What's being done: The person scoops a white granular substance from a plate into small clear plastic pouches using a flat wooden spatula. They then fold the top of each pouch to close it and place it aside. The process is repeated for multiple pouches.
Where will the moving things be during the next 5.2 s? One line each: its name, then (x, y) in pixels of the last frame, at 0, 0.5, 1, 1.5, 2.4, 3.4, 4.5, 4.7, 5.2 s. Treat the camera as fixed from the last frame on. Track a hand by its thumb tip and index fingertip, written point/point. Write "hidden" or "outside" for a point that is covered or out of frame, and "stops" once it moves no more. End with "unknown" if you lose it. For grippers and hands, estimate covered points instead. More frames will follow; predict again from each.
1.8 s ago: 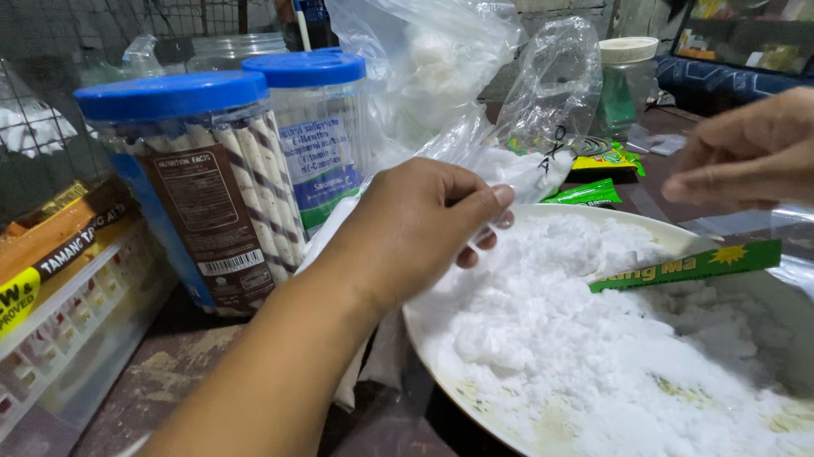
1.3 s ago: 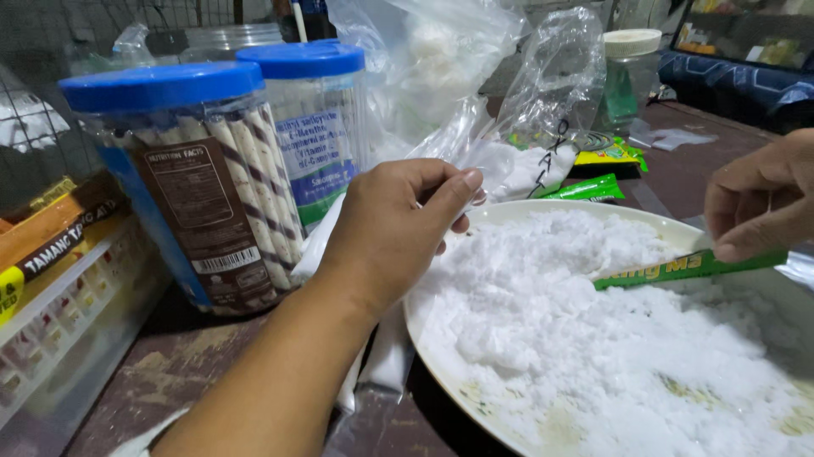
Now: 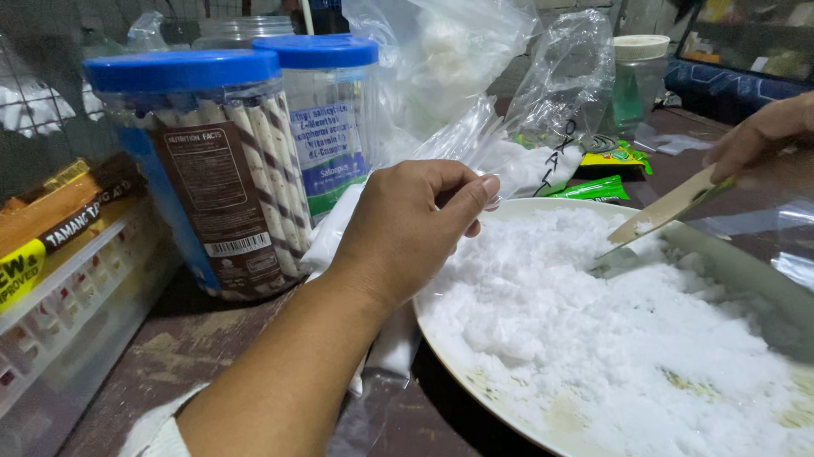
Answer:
folded green cardboard scoop: (674, 206) (670, 185) (723, 187) (772, 301) (707, 254) (692, 187) (604, 241) (592, 240) (560, 229)
narrow clear plastic pouch: (486, 203) (486, 201) (491, 200) (501, 204) (507, 210) (520, 219) (505, 239) (505, 247) (499, 249)
left hand: (499, 185)/(490, 207) (494, 182)/(488, 204) (502, 182)/(493, 204) (509, 185)/(501, 208) (514, 194)/(505, 216) (530, 209)/(524, 211) (558, 246)/(526, 244) (562, 248)/(523, 258) (570, 252)/(540, 227)
right hand: (748, 175)/(730, 173) (747, 169)/(730, 163) (754, 165)/(745, 171) (792, 244)/(781, 244) (775, 235)/(777, 229) (756, 174)/(738, 178) (676, 228)/(669, 229) (671, 229)/(667, 225) (643, 205)/(626, 198)

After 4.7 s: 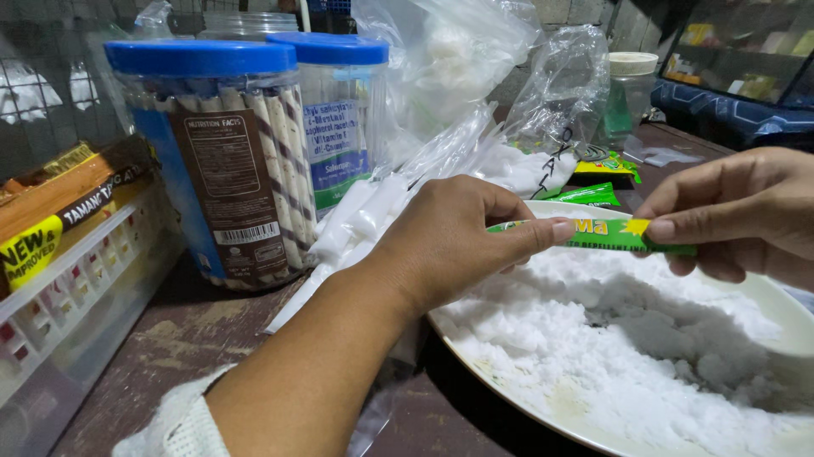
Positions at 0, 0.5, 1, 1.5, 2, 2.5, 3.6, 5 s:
folded green cardboard scoop: (595, 234) (583, 212) (604, 175) (604, 170) (622, 159) (609, 172) (709, 225) (681, 194)
narrow clear plastic pouch: (511, 241) (506, 243) (503, 275) (494, 285) (494, 282) (494, 279) (502, 239) (495, 226)
left hand: (566, 241)/(527, 253) (575, 244)/(543, 224) (585, 260)/(557, 232) (571, 260)/(550, 216) (566, 258)/(554, 222) (560, 255)/(556, 229) (532, 219)/(527, 226) (523, 177)/(518, 186)
right hand: (659, 231)/(655, 228) (636, 206)/(620, 199) (663, 154)/(647, 152) (689, 132)/(666, 123) (712, 119)/(697, 109) (697, 130)/(682, 126) (732, 207)/(728, 206) (749, 177)/(737, 188)

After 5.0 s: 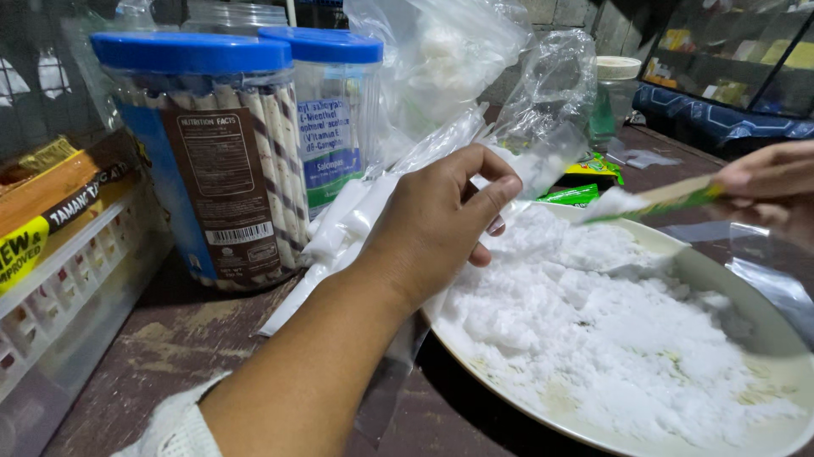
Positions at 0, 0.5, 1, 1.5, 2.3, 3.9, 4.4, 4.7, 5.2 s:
folded green cardboard scoop: (664, 201) (678, 148) (638, 189) (615, 201) (575, 197) hidden hidden (661, 268) (621, 273)
narrow clear plastic pouch: (490, 231) (507, 232) (501, 256) (499, 270) (491, 287) (499, 254) (500, 237) (503, 234) (507, 232)
left hand: (518, 184)/(513, 192) (532, 203)/(528, 216) (540, 223)/(524, 223) (552, 224)/(527, 234) (577, 240)/(545, 236) (548, 207)/(541, 223) (523, 173)/(546, 199) (524, 165)/(552, 192) (528, 166)/(552, 192)
right hand: (728, 186)/(716, 196) (746, 145)/(722, 173) (704, 166)/(693, 189) (679, 183)/(672, 198) (628, 181)/(625, 183) unknown

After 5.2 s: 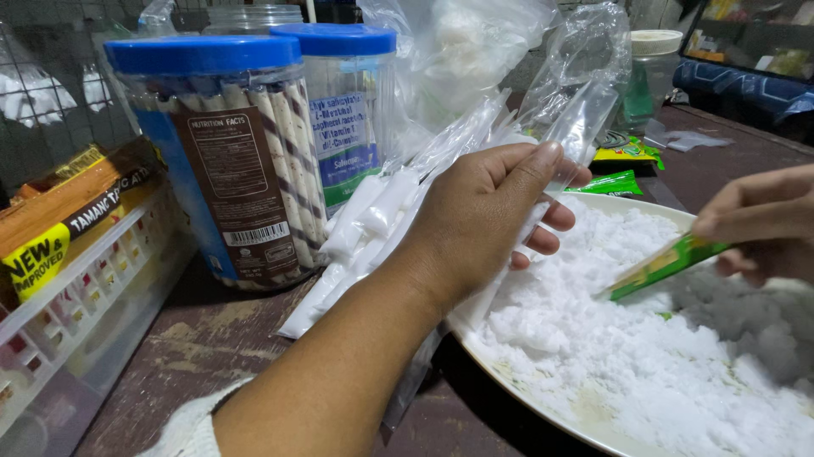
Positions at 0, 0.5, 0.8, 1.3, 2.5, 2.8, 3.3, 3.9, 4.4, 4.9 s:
folded green cardboard scoop: (664, 264) (735, 228) (653, 241) (687, 209) (708, 213) (755, 235) (650, 246) (722, 216) (667, 242) (702, 211)
left hand: (553, 151)/(582, 179) (560, 158)/(584, 195) (565, 160)/(586, 197) (577, 176)/(582, 192) (570, 197)/(561, 213) (569, 194)/(560, 211) (566, 192)/(557, 210) (566, 195)/(558, 211) (567, 197)/(559, 213) (573, 207)/(565, 218)
right hand: (710, 231)/(715, 238) (748, 204)/(747, 210) (708, 229)/(704, 233) (750, 185)/(741, 196) (761, 187)/(753, 207) (768, 194)/(766, 207) (692, 229)/(692, 237) (771, 181)/(773, 185) (718, 215)/(713, 225) (778, 185)/(771, 196)

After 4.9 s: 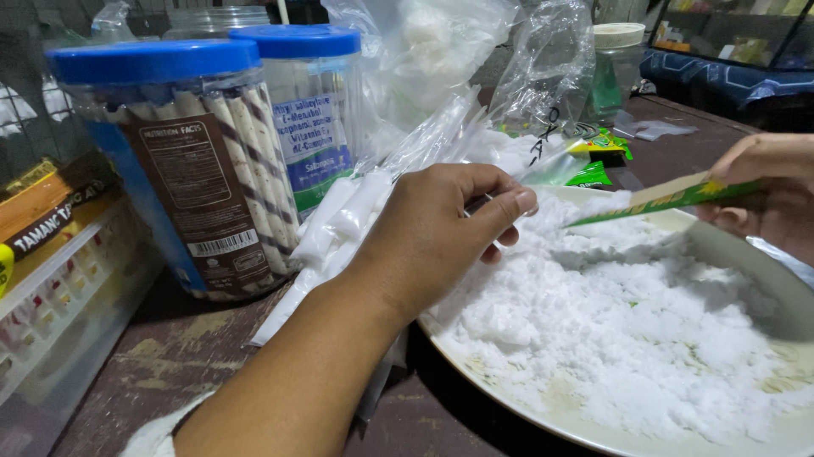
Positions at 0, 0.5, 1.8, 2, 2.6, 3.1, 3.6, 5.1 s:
folded green cardboard scoop: (664, 199) (692, 163) (658, 166) (660, 163) (644, 126) (641, 109) (648, 125) (592, 242)
narrow clear plastic pouch: (502, 231) (510, 247) (538, 257) (535, 251) (530, 258) (525, 253) (523, 255) (548, 188)
left hand: (530, 202)/(525, 213) (541, 221)/(534, 227) (634, 191)/(588, 210) (652, 180)/(603, 204) (638, 178)/(596, 189) (621, 189)/(582, 189) (615, 197)/(576, 185) (593, 114)/(589, 134)
right hand: (731, 172)/(726, 182) (747, 161)/(741, 165) (719, 126)/(714, 143) (718, 123)/(713, 138) (709, 87)/(705, 94) (721, 45)/(717, 45) (724, 64)/(727, 67) (632, 189)/(637, 206)

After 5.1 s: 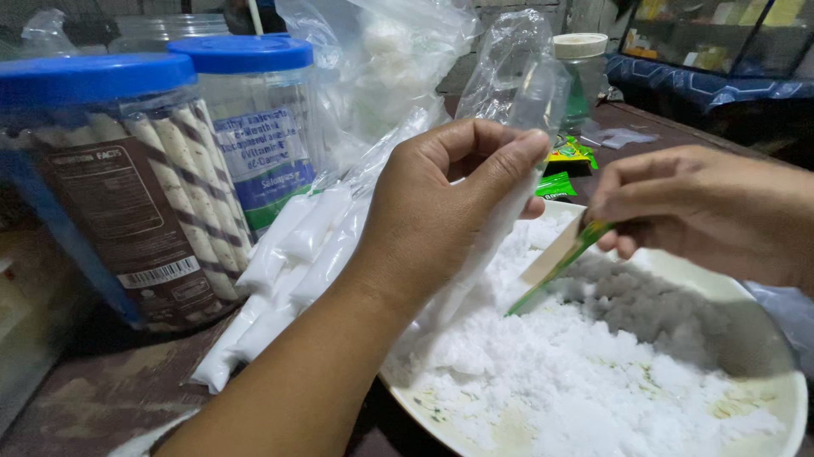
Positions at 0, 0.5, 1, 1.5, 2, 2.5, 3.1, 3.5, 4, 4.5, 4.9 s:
folded green cardboard scoop: (560, 260) (550, 248) (553, 248) (556, 246) (561, 245) (563, 245) (676, 201) (640, 230) (679, 234) (668, 205) (578, 238)
narrow clear plastic pouch: (502, 216) (513, 195) (519, 206) (532, 213) (521, 218) (519, 229) (522, 233) (518, 240) (513, 245) (463, 248) (453, 248)
left hand: (541, 141)/(542, 159) (533, 126)/(549, 145) (538, 139)/(561, 165) (562, 157)/(574, 183) (560, 168)/(570, 191) (562, 173)/(572, 196) (561, 179)/(568, 202) (562, 179)/(568, 201) (560, 181)/(567, 206) (520, 142)/(534, 166) (507, 137)/(523, 162)
right hand: (596, 206)/(602, 222) (584, 218)/(586, 229) (591, 209)/(588, 221) (588, 203)/(591, 223) (590, 203)/(594, 225) (592, 204)/(595, 222) (731, 158)/(728, 178) (688, 191)/(687, 209) (725, 179)/(734, 202) (717, 162)/(708, 184) (629, 211)/(621, 224)

